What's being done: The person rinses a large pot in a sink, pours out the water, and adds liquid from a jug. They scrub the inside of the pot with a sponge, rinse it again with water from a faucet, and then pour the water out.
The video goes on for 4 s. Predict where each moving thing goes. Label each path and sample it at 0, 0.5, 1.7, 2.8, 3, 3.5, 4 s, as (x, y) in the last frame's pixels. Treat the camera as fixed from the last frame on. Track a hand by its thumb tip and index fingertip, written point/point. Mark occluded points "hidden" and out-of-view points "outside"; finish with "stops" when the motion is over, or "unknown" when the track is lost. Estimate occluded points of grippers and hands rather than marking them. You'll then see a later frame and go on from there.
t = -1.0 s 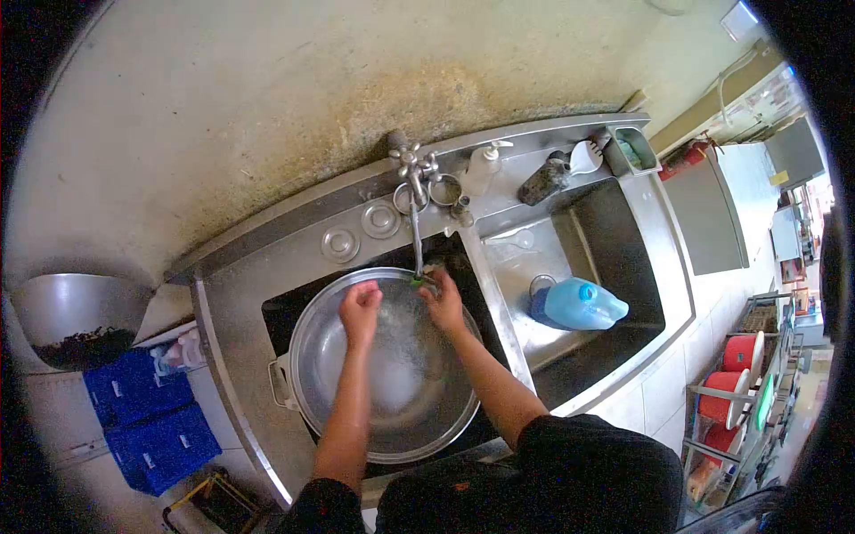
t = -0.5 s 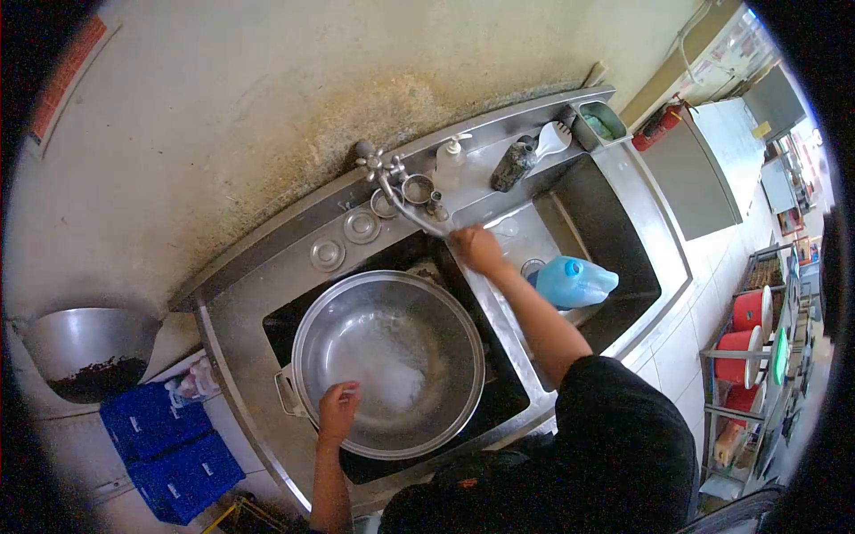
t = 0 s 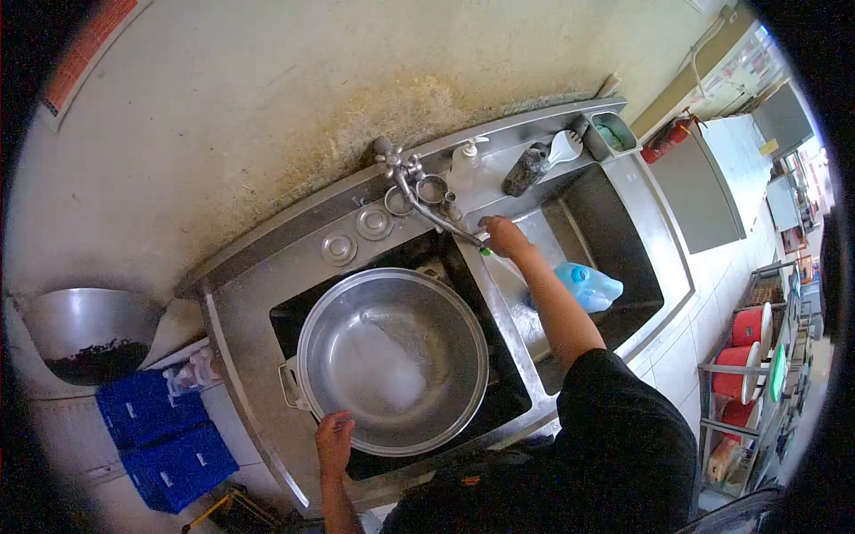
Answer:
large metal pot: (391, 362) (391, 362) (391, 363) (376, 409) (373, 435) (332, 491) (320, 531)
left hand: (351, 423)/(348, 414) (357, 433)/(354, 425) (306, 386)/(282, 382) (595, 499)/(548, 409) (673, 492)/(614, 406) unknown
right hand: (482, 242)/(480, 221) (392, 184)/(426, 162) (463, 367)/(485, 345) (408, 426)/(415, 410) (388, 440)/(385, 427) (331, 471)/(319, 448) (413, 451)/(418, 427)

